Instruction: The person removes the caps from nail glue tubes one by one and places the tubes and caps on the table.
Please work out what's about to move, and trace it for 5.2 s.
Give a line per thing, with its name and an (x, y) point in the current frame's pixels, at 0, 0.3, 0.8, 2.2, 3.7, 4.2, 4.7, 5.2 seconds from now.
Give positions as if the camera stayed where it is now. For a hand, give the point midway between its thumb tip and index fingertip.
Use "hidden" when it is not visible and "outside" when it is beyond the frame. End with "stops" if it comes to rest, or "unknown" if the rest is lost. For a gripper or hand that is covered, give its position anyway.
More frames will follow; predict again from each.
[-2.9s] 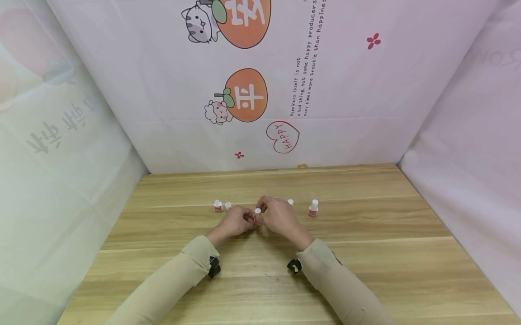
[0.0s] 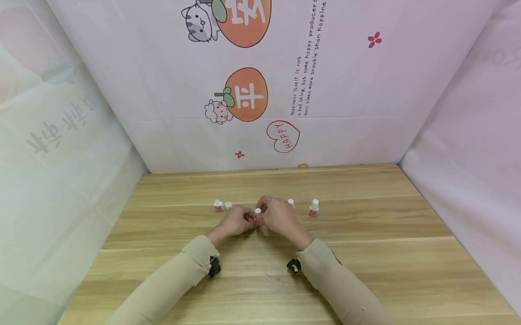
small pink-labelled nail glue bottle: (256, 220) (256, 220) (256, 221) (256, 221) (257, 220) (253, 220) (247, 218) (241, 218)
white glue cap with brush: (258, 211) (258, 211) (258, 211) (257, 210) (260, 203) stops
left hand: (260, 223) (260, 223) (260, 223) (259, 223) (260, 224) (255, 224) (249, 223) (243, 224)
right hand: (262, 213) (262, 213) (262, 212) (261, 212) (264, 204) stops

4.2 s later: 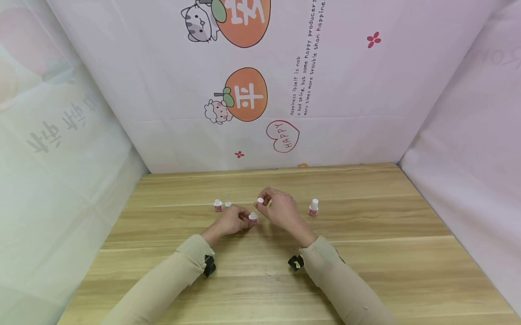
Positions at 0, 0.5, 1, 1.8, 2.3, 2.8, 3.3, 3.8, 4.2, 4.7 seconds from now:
small pink-labelled nail glue bottle: (253, 219) (246, 218) (241, 218) (229, 219) (225, 218) (220, 218) stops
white glue cap with brush: (260, 201) (261, 201) (262, 204) (262, 205) (261, 206) (254, 208) (247, 209) (239, 210) (235, 210) (232, 211)
left hand: (255, 224) (249, 223) (243, 223) (231, 223) (227, 222) (223, 221) (220, 220) (218, 220) (215, 222) (214, 225)
right hand: (263, 203) (263, 202) (264, 204) (262, 205) (261, 206) (256, 208) (249, 209) (243, 211) (240, 211) (237, 213)

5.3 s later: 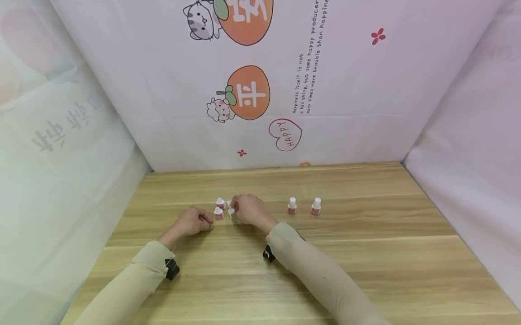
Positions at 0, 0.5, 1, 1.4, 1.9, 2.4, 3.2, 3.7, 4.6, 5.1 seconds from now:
left hand: (217, 225) (217, 226) (220, 230) (223, 232) (229, 233) (234, 234) (244, 234) (250, 234) (258, 232) (261, 230)
right hand: (237, 213) (242, 211) (246, 215) (250, 216) (255, 218) (258, 218) (265, 220) (269, 221) (277, 220) (284, 218)

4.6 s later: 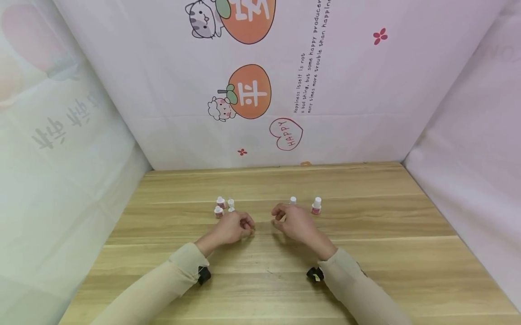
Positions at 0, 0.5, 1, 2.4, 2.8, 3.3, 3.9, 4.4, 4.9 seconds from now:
white-capped pink nail glue bottle: (293, 200) (293, 200) (293, 200) (292, 204) (290, 205) (284, 208) (276, 211) (272, 213) (270, 215)
left hand: (258, 231) (261, 230) (263, 228) (268, 224) (268, 222) stops
right hand: (277, 219) (284, 217) (293, 211) (296, 200) (293, 203) (288, 205) (280, 208) (276, 209) (274, 211)

